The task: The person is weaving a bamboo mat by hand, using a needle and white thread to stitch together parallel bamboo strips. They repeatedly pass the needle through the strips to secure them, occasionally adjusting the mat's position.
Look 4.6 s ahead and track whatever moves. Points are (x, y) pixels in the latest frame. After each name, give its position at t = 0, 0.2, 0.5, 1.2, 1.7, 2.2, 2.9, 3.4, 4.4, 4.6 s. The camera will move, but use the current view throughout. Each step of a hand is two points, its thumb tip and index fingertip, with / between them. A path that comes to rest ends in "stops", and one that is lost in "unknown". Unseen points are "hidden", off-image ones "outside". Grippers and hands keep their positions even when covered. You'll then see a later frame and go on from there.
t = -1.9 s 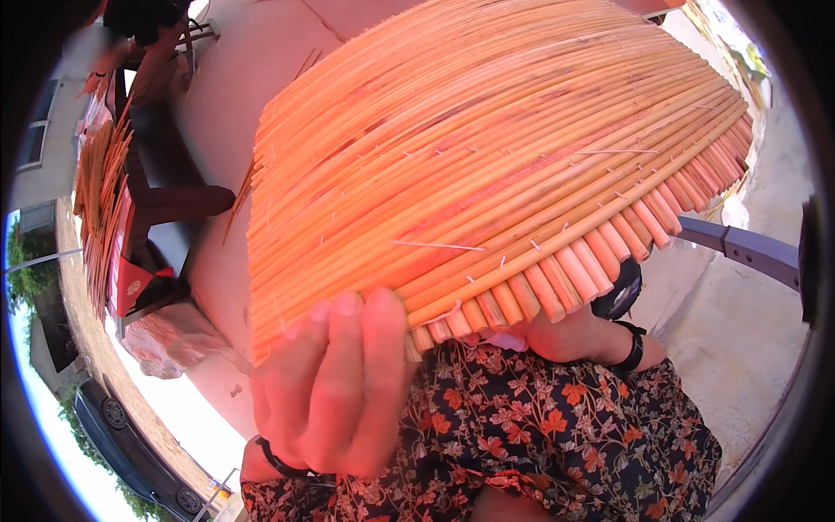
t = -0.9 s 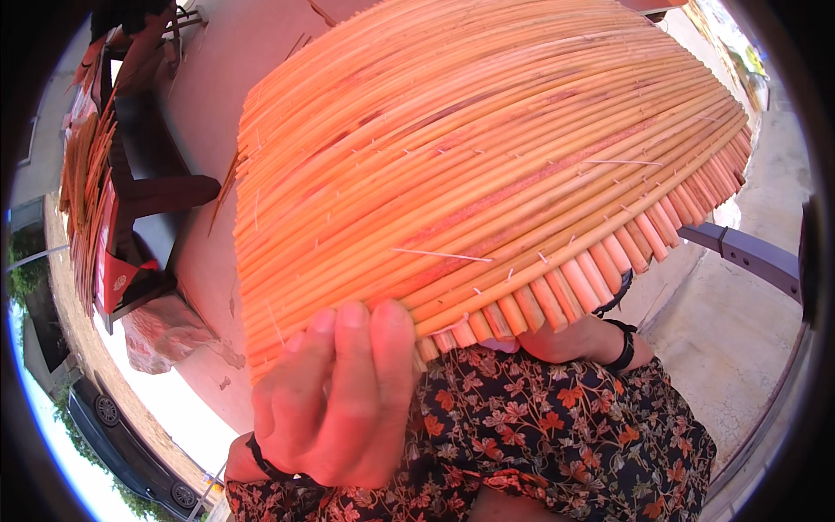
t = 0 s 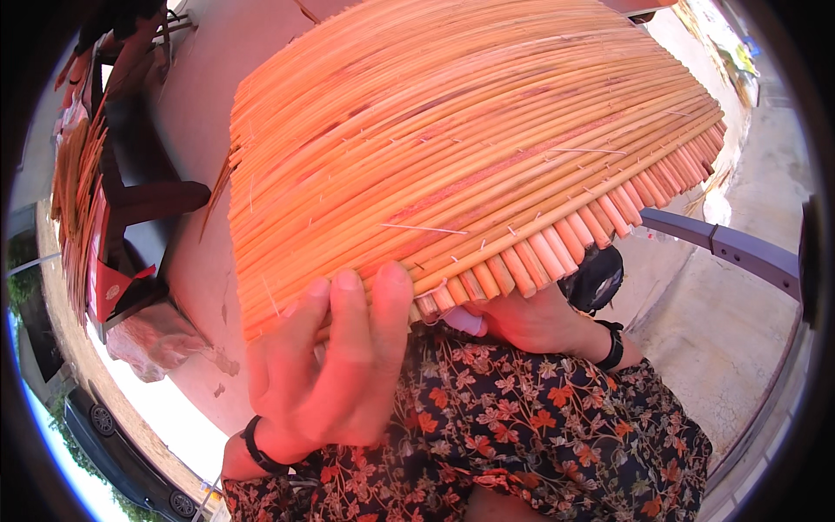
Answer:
bamboo strip mat: (450, 144) (438, 125) (443, 126) (434, 79) (446, 65) (431, 72) stops
sewing needle: hidden hidden hidden hidden (427, 134) (427, 131) hidden hidden (465, 35) (480, 23)
white thread: hidden hidden hidden hidden (362, 252) (394, 139) (406, 84) (343, 74) (238, 93) (268, 104)
left hand: (366, 310)/(382, 273) (346, 285)/(377, 240) (364, 280)/(392, 242) (391, 235)/(396, 189) (408, 175)/(406, 162) (342, 82)/(339, 91) (404, 132)/(402, 121) (406, 121)/(405, 130) (152, 74)/(182, 85) (144, 90)/(128, 94)
right hand: (451, 292)/(427, 273) (485, 291)/(424, 231) (463, 244)/(421, 225) (471, 207)/(448, 205) (448, 138)/(439, 126) (445, 133)/(431, 124) outside unknown

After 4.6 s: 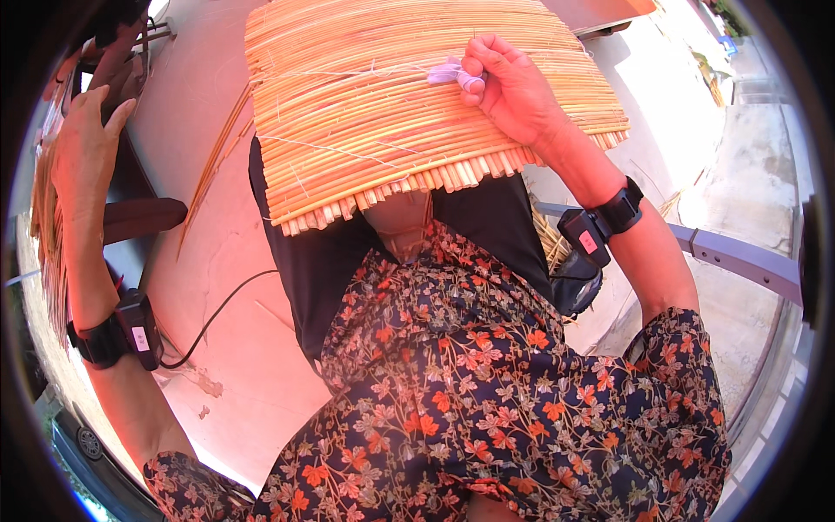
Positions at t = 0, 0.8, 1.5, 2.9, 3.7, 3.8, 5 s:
sewing needle: (474, 35) (469, 40) (468, 41) (410, 238) stops
white thread: (254, 111) (327, 141) (321, 144) (338, 152) (342, 158) stops
left hand: (126, 91)/(110, 94) (397, 269)/(402, 279) (334, 344)/(338, 352) (382, 239)/(389, 233) (384, 238)/(391, 235) stops
right hand: (479, 42)/(472, 52) (474, 48)/(470, 58) (472, 50)/(467, 59) (428, 241)/(424, 233) (427, 246)/(425, 238) stops

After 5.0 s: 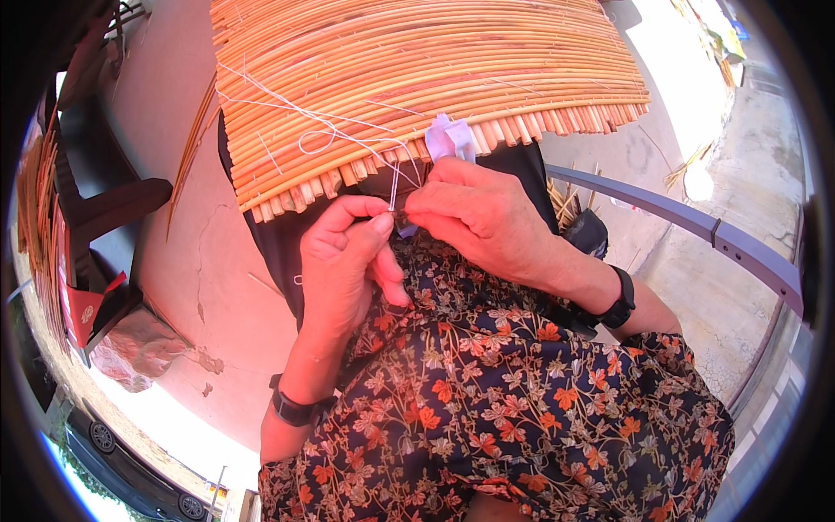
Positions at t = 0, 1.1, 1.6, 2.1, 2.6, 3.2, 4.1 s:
left hand: (381, 214)/(387, 207) (383, 219)/(387, 209) (383, 218)/(386, 210) (386, 219)/(387, 211) (383, 217)/(382, 211) (389, 220)/(387, 213) (358, 254)/(363, 249)

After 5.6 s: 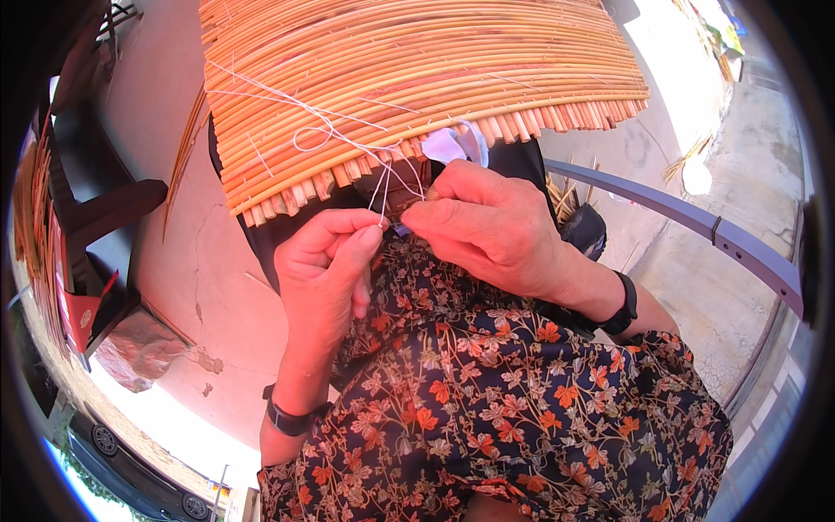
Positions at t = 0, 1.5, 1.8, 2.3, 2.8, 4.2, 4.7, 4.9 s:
right hand: (429, 233)/(415, 220) (438, 242)/(413, 224) (435, 239)/(413, 225) (441, 241)/(419, 226) (435, 245)/(438, 239) (437, 241)/(417, 226) (436, 244)/(426, 228) (437, 241)/(417, 226)

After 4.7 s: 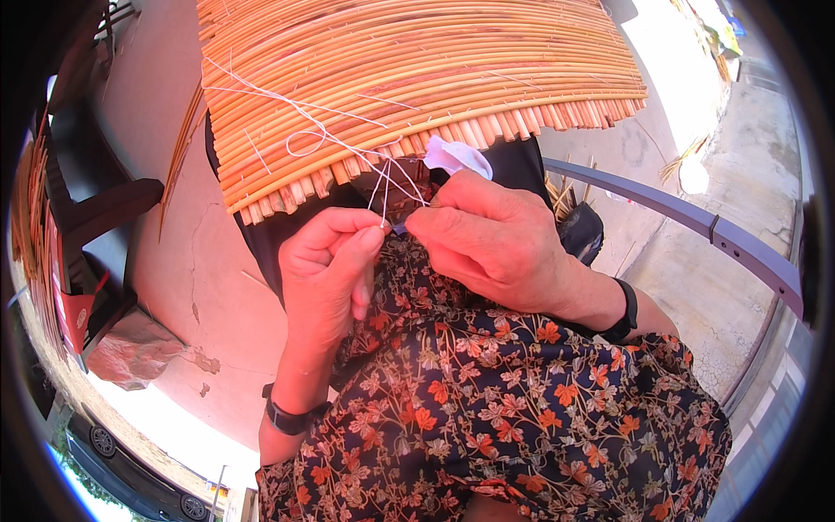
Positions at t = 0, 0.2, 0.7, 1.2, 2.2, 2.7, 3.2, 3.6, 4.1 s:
sewing needle: (399, 224) (400, 225) (398, 226) (397, 232) (487, 66) (446, 32) (420, 13) (405, 3) (387, 50)
white thread: (322, 128) (323, 128) (323, 128) (326, 129) (317, 119) (363, 110) (367, 33) (173, 54) (249, 51)
right hand: (435, 244)/(424, 227) (435, 240)/(415, 225) (433, 238)/(412, 226) (421, 243)/(411, 231) (491, 90)/(469, 98) unknown

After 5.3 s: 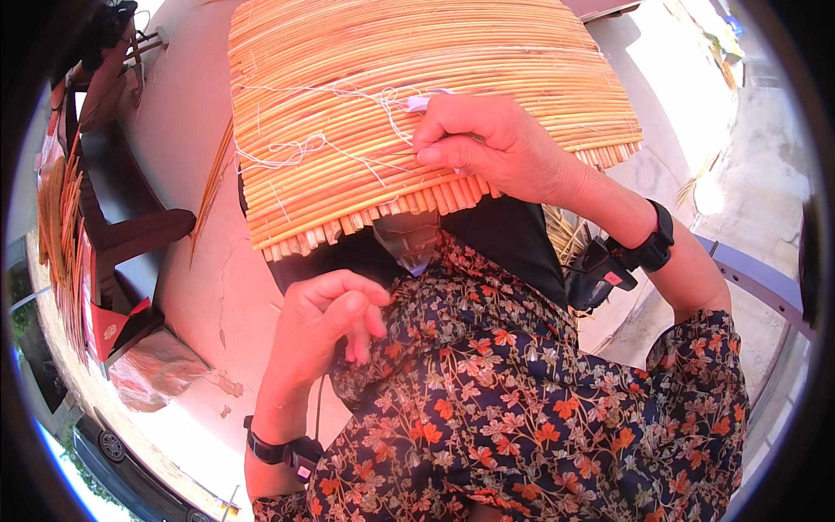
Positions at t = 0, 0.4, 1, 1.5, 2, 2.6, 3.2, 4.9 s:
bamboo strip mat: (417, 94) (394, 98) (380, 110) (381, 117) (381, 116) (400, 76) outside (122, 94)
sewing needle: (414, 155) (421, 185) (410, 196) (415, 202) hidden hidden hidden hidden
white thread: (317, 137) (326, 132) (326, 136) (328, 140) (327, 140) (322, 119) hidden hidden
left hand: (344, 275)/(369, 276) (364, 192)/(384, 191) (367, 203)/(390, 213) (372, 211)/(395, 218) (373, 214)/(396, 218) (370, 233)/(363, 199) unknown
right hand: (427, 157)/(426, 152) (441, 186)/(438, 181) (440, 193)/(439, 193) (448, 197)/(444, 195) (426, 213)/(439, 200) (425, 176)/(425, 166) unknown

